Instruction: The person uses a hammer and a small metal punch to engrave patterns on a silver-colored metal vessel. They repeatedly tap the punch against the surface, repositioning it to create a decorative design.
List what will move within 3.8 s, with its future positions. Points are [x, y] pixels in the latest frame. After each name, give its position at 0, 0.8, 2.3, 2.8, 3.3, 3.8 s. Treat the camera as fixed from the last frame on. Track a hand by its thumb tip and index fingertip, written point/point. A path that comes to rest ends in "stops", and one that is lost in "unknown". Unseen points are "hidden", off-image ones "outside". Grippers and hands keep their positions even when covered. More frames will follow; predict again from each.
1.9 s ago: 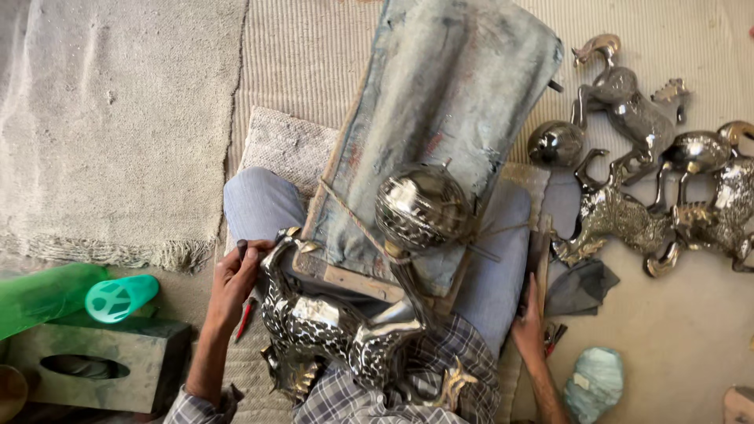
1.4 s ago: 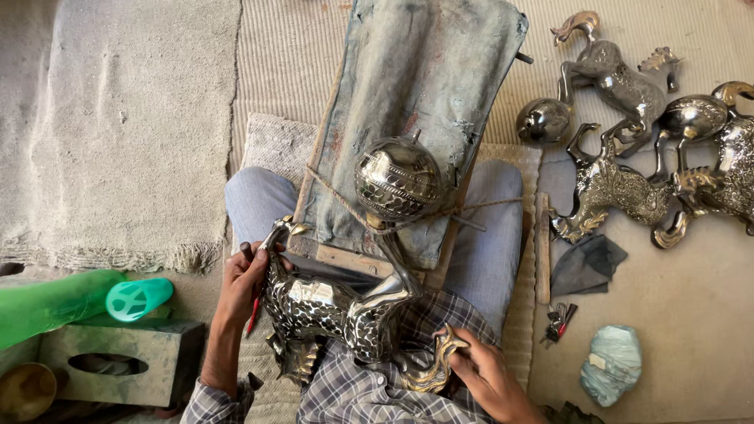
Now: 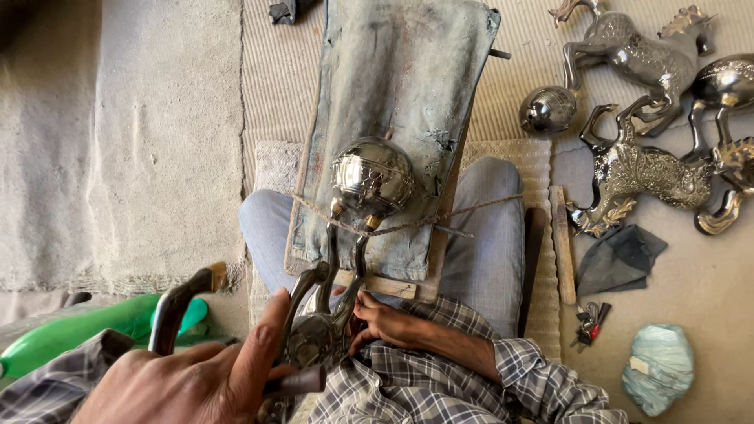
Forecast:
dark wooden mallet stick: [533, 261] [533, 261] [578, 256] [614, 244] [577, 222] [520, 220]
thick-headed red metal punch: [295, 383] [338, 106] [451, 193] stops
left hand: [250, 377]/[264, 309] [346, 155]/[364, 126] [435, 207]/[476, 176] [436, 209]/[479, 179] [434, 204]/[476, 180] [432, 205]/[477, 180]
right hand: [353, 302]/[336, 292] [345, 310]/[351, 283] [510, 273]/[540, 249] [534, 280]/[607, 252] [521, 264]/[554, 231] [519, 259]/[552, 219]

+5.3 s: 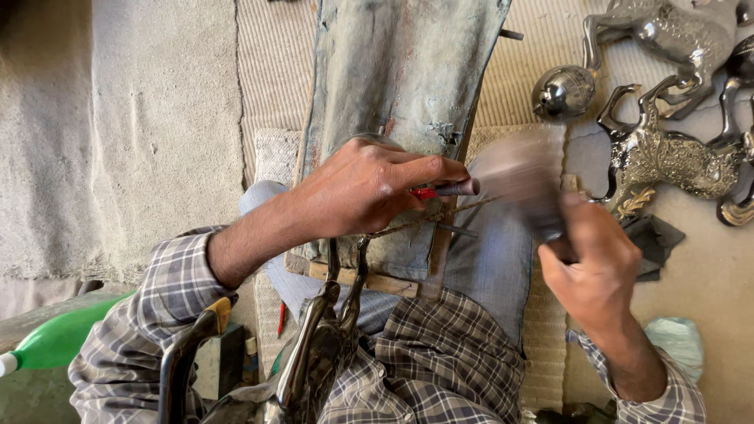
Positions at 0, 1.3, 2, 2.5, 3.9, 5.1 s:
dark wooden mallet stick: [533, 194] [555, 168] [529, 155] [515, 148] [455, 111] [407, 95]
thick-headed red metal punch: [441, 191] [432, 179] [417, 172] [407, 168] [374, 159] [350, 156]
left hand: [423, 209]/[463, 171] [411, 195]/[446, 162] [393, 185]/[424, 150] [392, 183]/[413, 152] [368, 174]/[379, 137] [350, 173]/[349, 129]
right hand: [542, 237]/[575, 193] [551, 216]/[586, 154] [556, 195]/[556, 131] [554, 188]/[558, 108] [526, 140]/[487, 51] [483, 103]/[417, 28]

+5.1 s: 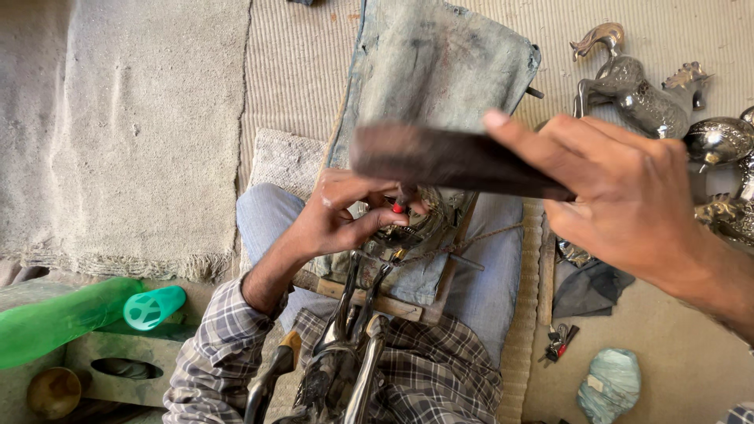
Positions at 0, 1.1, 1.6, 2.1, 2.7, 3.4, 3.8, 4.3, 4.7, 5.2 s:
dark wooden mallet stick: [471, 161] [538, 246] [530, 249] [576, 232] [569, 211] [610, 197] [584, 189] [540, 202] [563, 198] [565, 178]
thick-headed red metal punch: [402, 203] [459, 167] [482, 198] [483, 208] [481, 201] [479, 197] [480, 200] [475, 197] [471, 195] [468, 195]
left hand: [396, 216]/[409, 180] [454, 196]/[472, 143] [463, 217]/[504, 180] [460, 221]/[501, 195] [462, 219]/[499, 188] [466, 218]/[500, 176] [465, 221]/[501, 182] [460, 219]/[494, 178] [458, 220]/[491, 178] [456, 220]/[486, 176]
right hand: [532, 176]/[507, 118] [490, 261]/[508, 253] [496, 281]/[517, 266] [527, 270]/[575, 232] [535, 267]/[567, 209] [564, 250]/[625, 194] [547, 253]/[591, 185] [545, 246]/[575, 186] [550, 248]/[596, 180] [547, 244]/[577, 172]

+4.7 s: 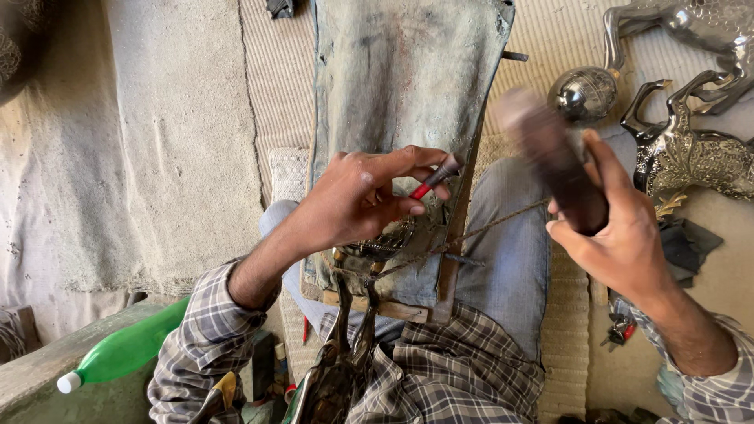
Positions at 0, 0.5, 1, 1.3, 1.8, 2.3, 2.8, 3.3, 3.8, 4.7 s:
dark wooden mallet stick: [554, 163] [551, 139] [523, 154] [523, 143] [525, 131] [525, 111] [502, 125] [512, 64] [465, 119] [451, 85]
thick-headed red metal punch: [429, 184] [422, 184] [414, 180] [411, 178] [400, 178] [387, 174] [377, 169] [363, 167] [346, 169] [322, 168]
left hand: [421, 212]/[445, 161] [418, 213]/[438, 161] [413, 209]/[431, 156] [409, 206]/[430, 156] [405, 205]/[425, 156] [398, 204]/[413, 153] [388, 203]/[406, 149] [382, 198]/[400, 144] [375, 195]/[388, 140] [362, 192]/[370, 138]
right hand: [551, 222]/[588, 135] [546, 219]/[559, 131] [547, 209]/[549, 122] [543, 210]/[550, 118] [544, 191]/[545, 109] [541, 185]/[544, 88] [540, 175]/[514, 99] [534, 167]/[510, 76] [539, 155]/[506, 56] [515, 122]/[449, 41]

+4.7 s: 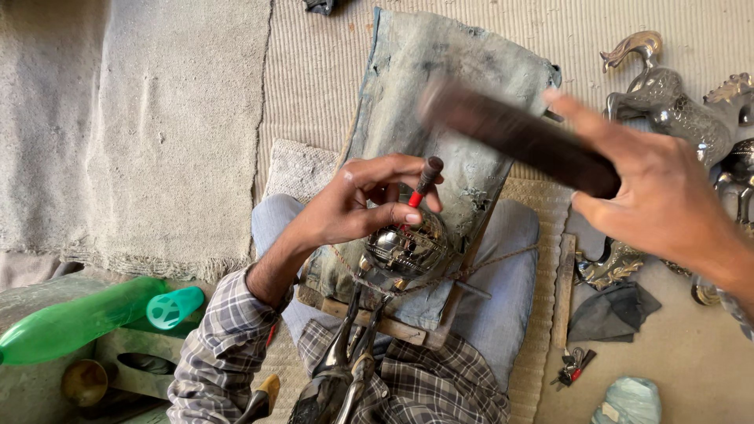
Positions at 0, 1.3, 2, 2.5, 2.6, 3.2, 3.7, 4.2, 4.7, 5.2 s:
dark wooden mallet stick: [521, 139] [536, 160] [566, 294] [585, 325] [568, 327] [534, 297] [531, 294] [496, 306] [500, 292] [489, 267]
thick-headed red metal punch: [418, 193] [259, 127] [274, 325] [305, 343] [305, 343] hidden hidden hidden hidden hidden
slim red metal punch: [272, 333] [272, 333] [272, 333] [242, 222] [268, 203] [419, 253] [418, 270] [414, 267] [410, 265] [406, 263]
left hand: [419, 218]/[438, 168] [283, 136]/[250, 84] [295, 316]/[273, 309] [248, 208]/[250, 206] [272, 197]/[272, 185] [421, 265]/[423, 243] [421, 273]/[430, 249] [388, 264]/[399, 262] [405, 267]/[416, 259] [405, 266]/[410, 263]
right hand: [565, 184]/[538, 103] [537, 229]/[560, 153] [509, 315]/[547, 293] [515, 324]/[558, 316] [508, 326]/[546, 319] [493, 358]/[536, 311] [521, 356]/[591, 316] [548, 302]/[541, 323] [532, 292]/[532, 291] [540, 293]/[541, 273]

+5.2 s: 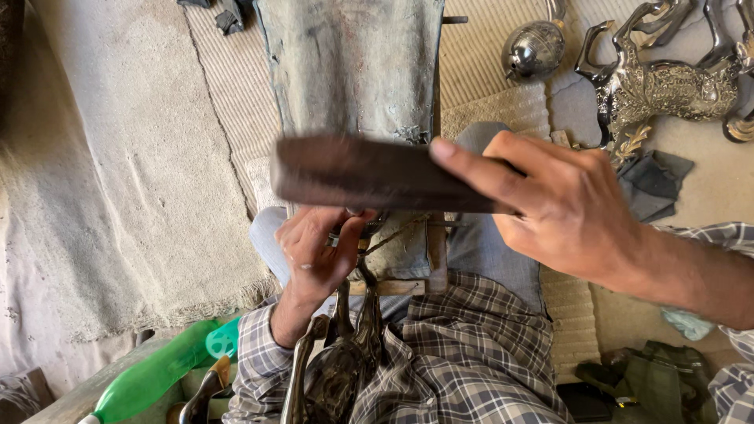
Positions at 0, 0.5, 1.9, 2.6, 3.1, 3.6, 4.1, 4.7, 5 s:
dark wooden mallet stick: [406, 177] [402, 184] [348, 178] [345, 125] [368, 172] [392, 158] [415, 164] [441, 155] [453, 119]
slim red metal punch: [353, 211] hidden hidden [341, 198] [346, 200] [350, 201] [355, 201] [360, 201] [365, 187]
left hand: [359, 215]/[355, 209] [340, 214]/[308, 194] [347, 211]/[330, 192] [356, 206]/[338, 181] [356, 208]/[339, 185] [355, 206]/[351, 190] [356, 206]/[350, 185] [361, 204]/[358, 181] [359, 205]/[355, 179]
right hand: [483, 183]/[439, 156] [496, 156]/[422, 157] [453, 140]/[363, 145] [438, 145]/[379, 115] [457, 150]/[403, 109] [473, 148]/[408, 120] [477, 154]/[434, 108] [502, 149]/[447, 107] [503, 159]/[442, 104]

